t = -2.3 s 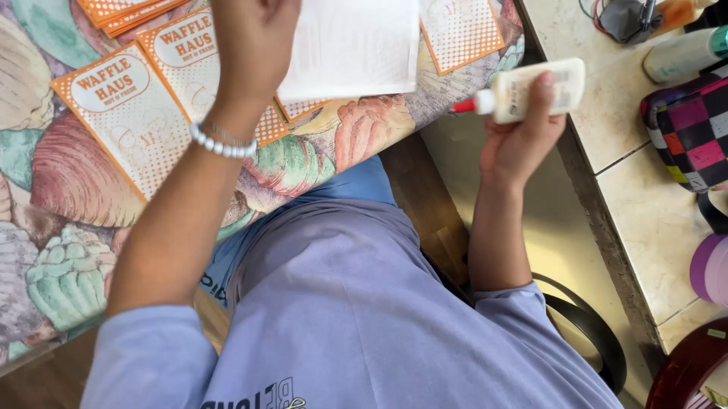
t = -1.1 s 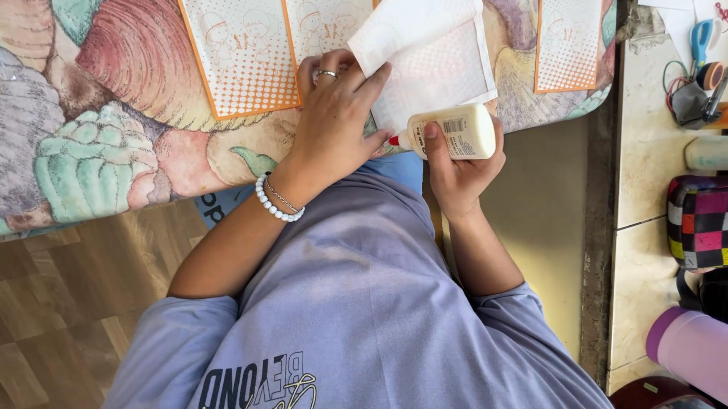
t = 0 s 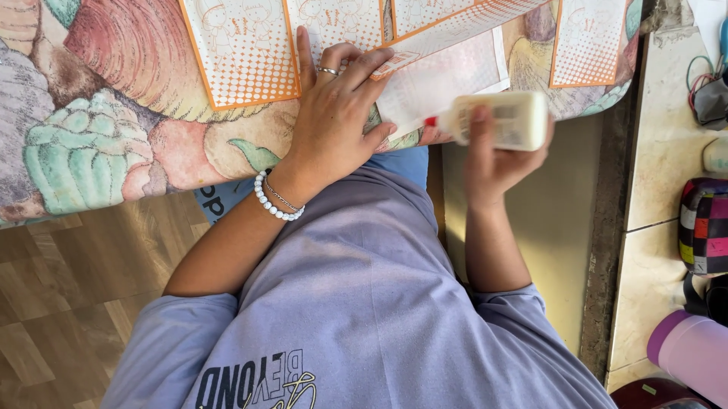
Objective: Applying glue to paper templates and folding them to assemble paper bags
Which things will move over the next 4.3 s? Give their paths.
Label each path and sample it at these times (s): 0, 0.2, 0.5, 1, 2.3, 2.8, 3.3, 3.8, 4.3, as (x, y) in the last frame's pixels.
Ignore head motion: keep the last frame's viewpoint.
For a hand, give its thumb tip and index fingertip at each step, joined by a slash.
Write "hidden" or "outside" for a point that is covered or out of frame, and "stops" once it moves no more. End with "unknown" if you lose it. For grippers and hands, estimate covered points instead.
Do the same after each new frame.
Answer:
white glue bottle with red tip: (496, 120) (548, 103) (494, 120) (509, 114) (675, 176) (668, 175) (676, 184) stops
orange and white Waffle Haus paper template: (441, 66) (440, 65) (443, 63) (448, 62) (458, 74) (448, 70) (504, 104) (451, 119) (403, 145)
left hand: (395, 129)/(383, 88) (395, 130)/(390, 75) (396, 131)/(391, 73) (396, 128)/(396, 63) (448, 66)/outside (455, 62)/outside (500, 77)/(483, 69) (430, 90)/(425, 77) (393, 97)/(393, 91)
right hand: (482, 110)/(529, 106) (543, 89)/(578, 89) (489, 105)/(520, 109) (509, 100)/(538, 99) (677, 186)/(712, 192) (677, 184)/(690, 196) (553, 101)/(676, 45) (497, 89)/(633, 27) (426, 111)/(447, 80)

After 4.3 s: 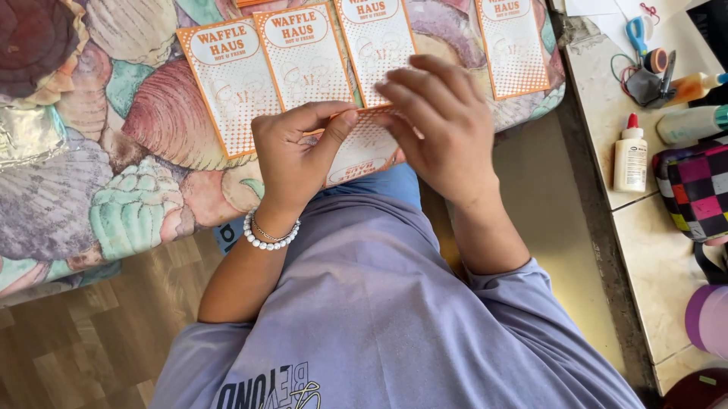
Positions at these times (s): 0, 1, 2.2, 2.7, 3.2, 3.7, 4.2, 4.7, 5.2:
orange and white Waffle Haus paper template: (366, 144) (390, 146) (406, 131) (413, 149) (407, 149) (414, 148) (442, 149) (520, 50) (512, 37)
left hand: (352, 111)/(353, 110) (370, 131)/(369, 125) (347, 111)/(346, 112) (402, 183)/(405, 147) (400, 183)/(390, 143) (398, 182)/(386, 137) (424, 197)/(393, 130) (397, 173)/(383, 130) (389, 172)/(384, 136)
right hand: (375, 115)/(385, 92) (401, 138)/(422, 59) (467, 97)/(541, 49) (436, 117)/(438, 99) (419, 147)/(412, 113) (475, 128)/(469, 105) (460, 152)/(489, 110) (524, 37)/outside (488, 41)/(497, 16)

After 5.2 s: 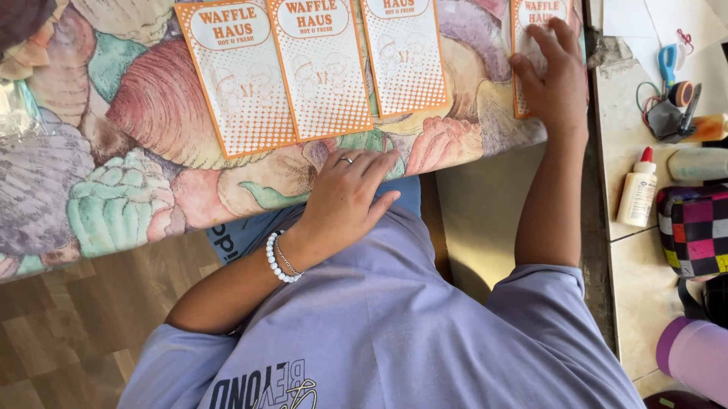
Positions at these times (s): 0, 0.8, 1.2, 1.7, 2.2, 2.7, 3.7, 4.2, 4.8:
white glue bottle with red tip: (637, 193) (637, 193) (637, 193) (637, 193) (639, 192) (655, 204) (547, 138) (558, 122) (527, 134)
orange and white Waffle Haus paper template: (404, 52) (403, 50) (414, 57) (445, 58) (440, 71) (441, 67) (440, 60) (436, 64) (437, 68)
left hand: (398, 192)/(398, 155) (382, 200)/(387, 172) (385, 130)/(396, 89) (386, 121)/(406, 96) (388, 125)/(404, 102) (389, 122)/(405, 99) (397, 116)/(400, 77) (399, 115)/(402, 84) (391, 114)/(404, 86)
right hand: (516, 57)/(530, 30) (406, 105)/(392, 90) (468, 80)/(484, 54) (592, 116)/(627, 97) (597, 205)/(653, 191) (637, 212)/(654, 214) (513, 132)/(527, 131) (536, 109)/(536, 118) (528, 129)/(538, 133)

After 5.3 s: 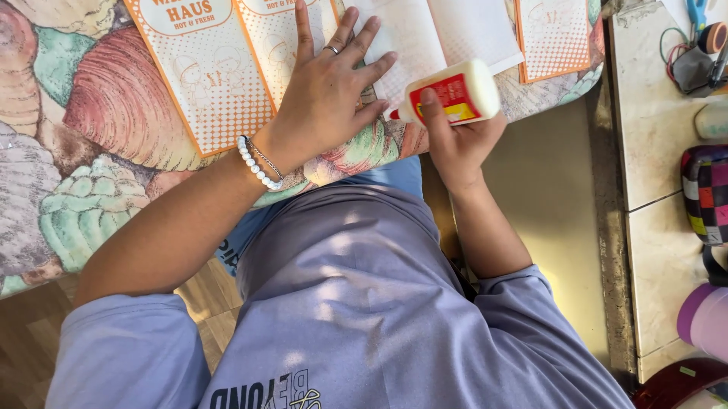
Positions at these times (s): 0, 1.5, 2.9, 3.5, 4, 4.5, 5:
white glue bottle with red tip: (448, 97) (467, 95) (514, 82) (594, 79) (641, 144) (619, 135) (656, 110)
orange and white Waffle Haus paper template: (435, 32) (433, 36) (442, 44) (430, 47) (423, 48) (431, 56) (422, 9)
right hand: (429, 92)/(436, 111) (455, 81)/(454, 106) (504, 67)/(497, 87) (604, 68)/(595, 52) (648, 135)/(630, 131) (625, 126)/(604, 123) (656, 106)/(632, 102)

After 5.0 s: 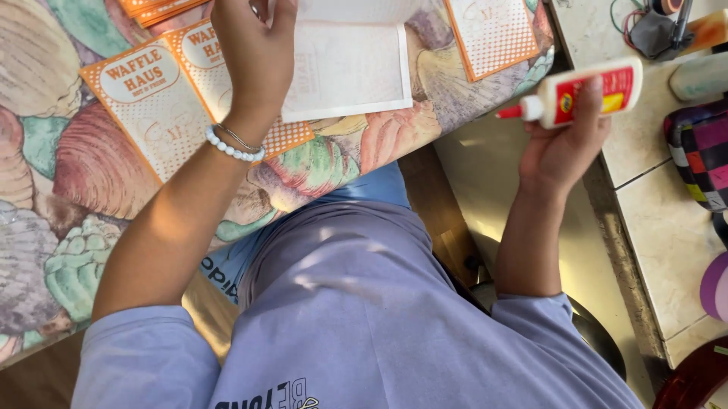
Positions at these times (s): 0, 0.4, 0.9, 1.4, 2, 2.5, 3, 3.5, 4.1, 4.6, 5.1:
white glue bottle with red tip: (582, 95) (464, 88) (373, 111) (400, 95) (415, 91) (457, 68) (480, 58) (482, 55) (532, 41) (669, 105) (636, 108)
orange and white Waffle Haus paper template: (347, 40) (328, 53) (325, 58) (327, 56) (329, 60) (334, 63) (337, 62) (339, 61) (343, 61) (344, 55) (344, 51)
left hand: outside (296, 105)/(312, 64) (313, 116)/(315, 75) (314, 123)/(312, 73) stops
right hand: (593, 87)/(574, 86) (442, 80)/(449, 90) (344, 110)/(362, 122) (372, 90)/(385, 109) (387, 85)/(398, 95) (433, 60)/(446, 62) (459, 48)/(474, 49) (461, 44)/(474, 46) (527, 33)/(532, 28) (674, 104)/(715, 110) (651, 111)/(679, 109)

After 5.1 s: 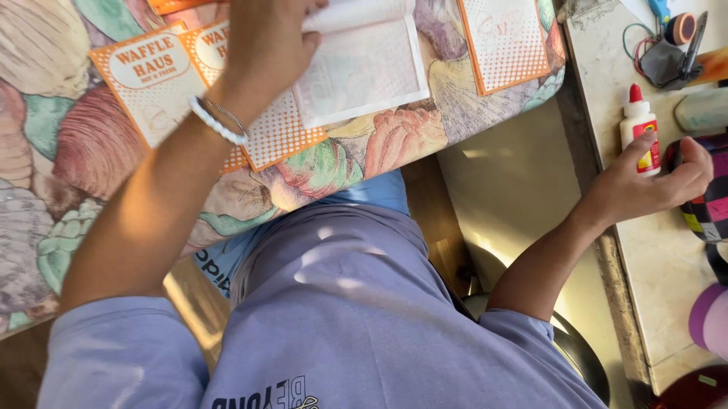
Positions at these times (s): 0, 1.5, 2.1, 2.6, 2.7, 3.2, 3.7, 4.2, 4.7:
white glue bottle with red tip: (640, 136) (632, 149) stops
orange and white Waffle Haus paper template: (358, 55) (383, 147) (350, 180) (290, 196) (280, 198) (273, 152) (332, 148) (344, 147) (382, 150)
left hand: (318, 36)/(321, 6) (385, 120)/(394, 73) (323, 161)/(315, 150) (256, 174)/(268, 166) (252, 180)/(266, 172) (177, 168)/(176, 149) (252, 138)/(250, 133) (262, 141)/(269, 134) (346, 163)/(353, 129)
right hand: (655, 141)/(683, 142) (532, 142)/(528, 127) (382, 170)/(460, 86) (323, 157)/(358, 112) (276, 208)/(277, 146) (334, 153)/(355, 85) (420, 119)/(483, 47) (435, 95)/(495, 37) (418, 87)/(423, 79)

